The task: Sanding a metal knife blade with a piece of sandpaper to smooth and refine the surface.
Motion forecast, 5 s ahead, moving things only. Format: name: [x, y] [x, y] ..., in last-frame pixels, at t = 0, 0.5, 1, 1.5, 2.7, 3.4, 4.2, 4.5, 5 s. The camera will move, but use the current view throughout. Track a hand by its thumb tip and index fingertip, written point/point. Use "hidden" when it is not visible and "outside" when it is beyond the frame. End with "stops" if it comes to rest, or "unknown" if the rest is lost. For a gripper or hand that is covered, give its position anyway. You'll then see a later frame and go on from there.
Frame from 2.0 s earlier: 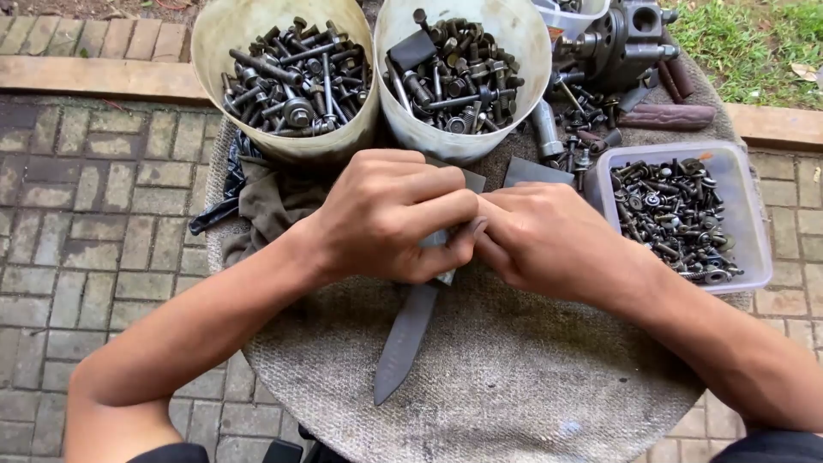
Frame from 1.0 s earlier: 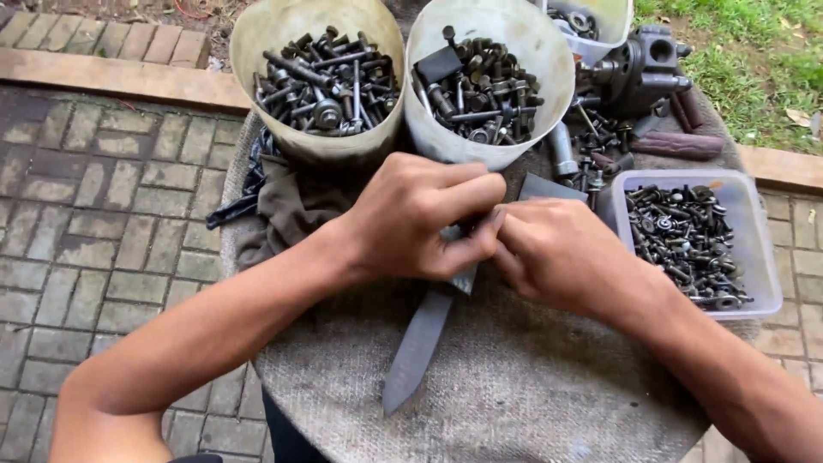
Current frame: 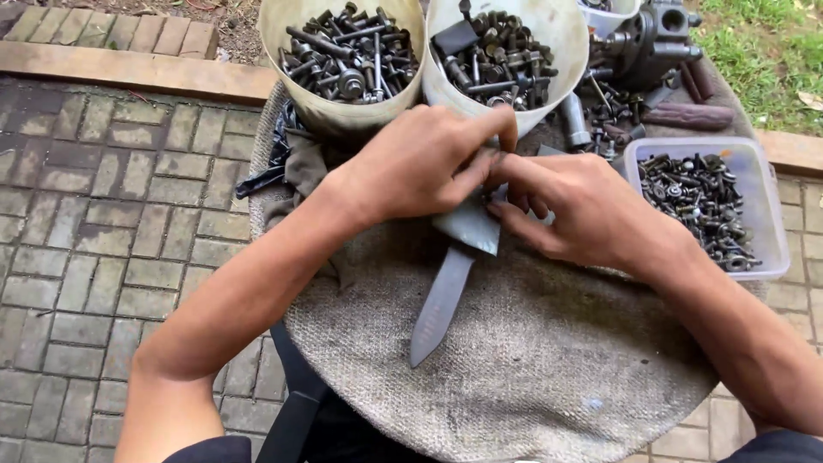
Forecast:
folded grey scratched sandpaper: [471, 219] [474, 215] [481, 209] [491, 213] [476, 208] [477, 210] [479, 213] [478, 208] [479, 206]
tiny metal part: hidden hidden hidden [508, 197] [493, 210] [495, 212] [496, 215] [496, 212] [496, 207]
left hand: [495, 158]/[499, 148] [481, 158]/[499, 147] [484, 158]/[504, 147] [482, 180]/[521, 160] [480, 247]/[520, 204] [480, 253]/[499, 210] [482, 256]/[542, 196] [481, 250]/[537, 199] [481, 247]/[520, 204]
right hand: [497, 209]/[486, 178] [497, 201]/[499, 184] [502, 192]/[506, 172] [511, 205]/[506, 190] [495, 220]/[493, 208] [498, 210]/[502, 193] [496, 226]/[504, 210] [496, 222]/[501, 209] [496, 219]/[501, 201]

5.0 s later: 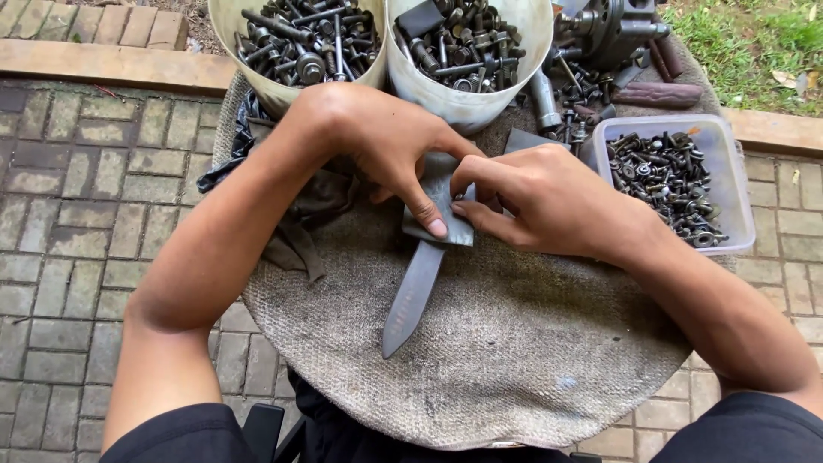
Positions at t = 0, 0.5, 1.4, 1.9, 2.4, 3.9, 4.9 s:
tiny metal part: [458, 198] [458, 200] [464, 198] [467, 197] [469, 194] [468, 193] [466, 221]
left hand: [441, 239]/[483, 195] [442, 243]/[470, 204] [451, 242]/[507, 184] [450, 242]/[480, 195] [452, 244]/[487, 191] [454, 246]/[493, 194] [454, 247]/[514, 163]
right hand: [459, 210]/[462, 193] [460, 216]/[459, 191] [465, 202]/[466, 194] [465, 205]/[469, 184] [469, 204]/[475, 184] [467, 203]/[473, 185] [469, 233]/[467, 219]

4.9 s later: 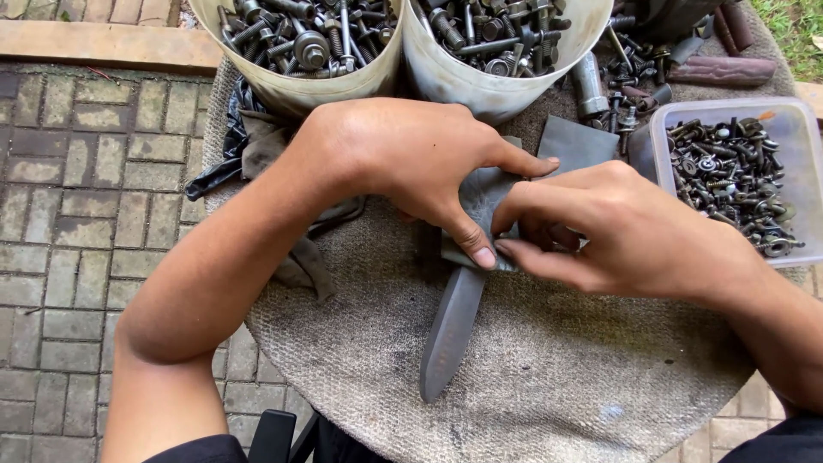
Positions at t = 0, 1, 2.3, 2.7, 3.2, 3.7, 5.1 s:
tiny metal part: [500, 237] [507, 197] [506, 204] [502, 209] [495, 215] [506, 212] hidden
left hand: [488, 270]/[557, 163] [489, 273]/[517, 203] [485, 275]/[517, 203] [497, 276]/[500, 226] [480, 258]/[512, 208] [476, 260]/[500, 213] [468, 256]/[507, 204]
right hand: [504, 251]/[502, 234] [510, 202]/[515, 189] [511, 215]/[513, 194] [513, 238]/[529, 227] [504, 229]/[501, 209] [502, 222]/[513, 206] [509, 203]/[507, 194]

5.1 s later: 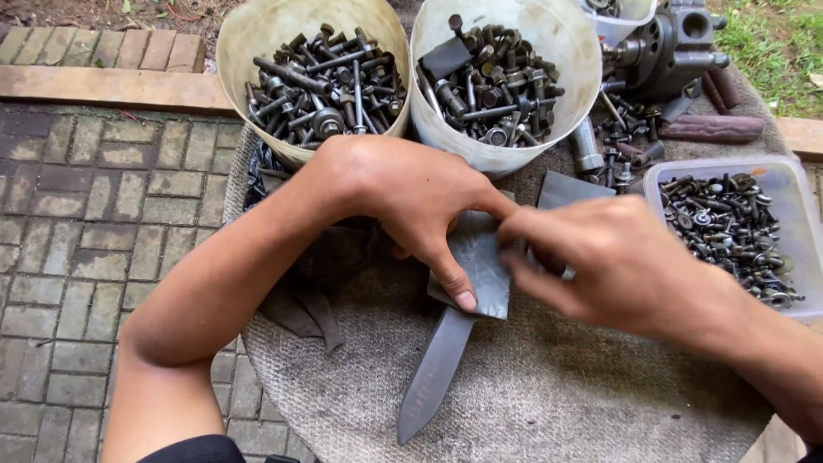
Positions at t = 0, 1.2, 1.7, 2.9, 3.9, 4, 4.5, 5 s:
left hand: [469, 312]/[508, 258] [469, 311]/[542, 221] [466, 312]/[546, 244] [469, 313]/[545, 221] [468, 309]/[540, 245] [469, 310]/[541, 218] [467, 308]/[541, 220] [462, 311]/[536, 243]
right hand: [508, 258]/[507, 250] [506, 304]/[502, 291] [501, 272]/[512, 264] [503, 307]/[496, 297] [508, 246]/[512, 247] [498, 305]/[496, 302] [491, 282]/[494, 287] [499, 256]/[494, 252]

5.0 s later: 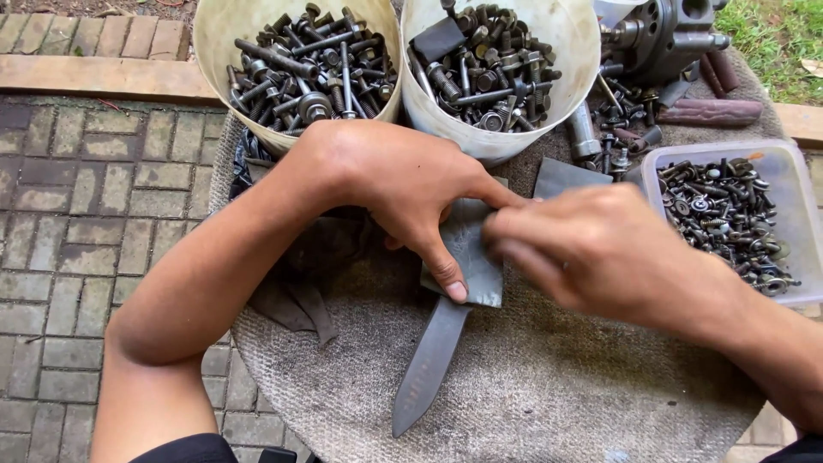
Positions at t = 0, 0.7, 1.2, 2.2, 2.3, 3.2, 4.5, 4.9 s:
left hand: [458, 302]/[533, 231] [460, 302]/[537, 208] [464, 304]/[541, 206] [460, 304]/[519, 232] [460, 304]/[540, 208] [460, 302]/[539, 206] [459, 302]/[538, 206] [459, 304]/[514, 230]
right hand: [495, 245]/[490, 241] [489, 281]/[484, 284] [492, 296]/[485, 295] [507, 234]/[505, 233] [493, 293]/[498, 295] [494, 271]/[500, 280] [492, 274]/[485, 280] [522, 225]/[516, 211]

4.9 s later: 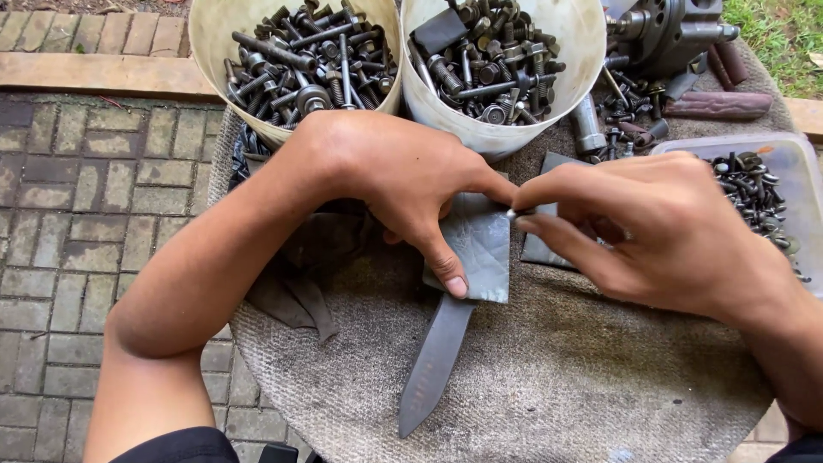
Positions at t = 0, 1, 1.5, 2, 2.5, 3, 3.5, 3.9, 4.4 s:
folded grey scratched sandpaper: [472, 246] [472, 246] [470, 244] [468, 243] [469, 244] [451, 238] [436, 253] stops
dark grey knife blade: [440, 347] [440, 347] [440, 347] [440, 347] [440, 347] [438, 344] [469, 333] stops
tiny metal part: [512, 215] [570, 218] [491, 279] [483, 299] [486, 273] [489, 262] [501, 253] [486, 255] [489, 247]
left hand: [461, 300]/[516, 225] [463, 300]/[538, 197] [464, 300]/[543, 197] [462, 300]/[542, 199] [461, 300]/[545, 198] [470, 280]/[447, 190] [489, 238]/[424, 191] [475, 246]/[415, 194] [482, 263]/[421, 207]
right hand: [524, 220]/[518, 205] [587, 197]/[560, 216] [493, 287]/[507, 278] [490, 311]/[487, 297] [487, 284]/[496, 270] [496, 272]/[504, 258] [511, 264]/[511, 245] [497, 263]/[496, 243] [501, 254]/[490, 235]

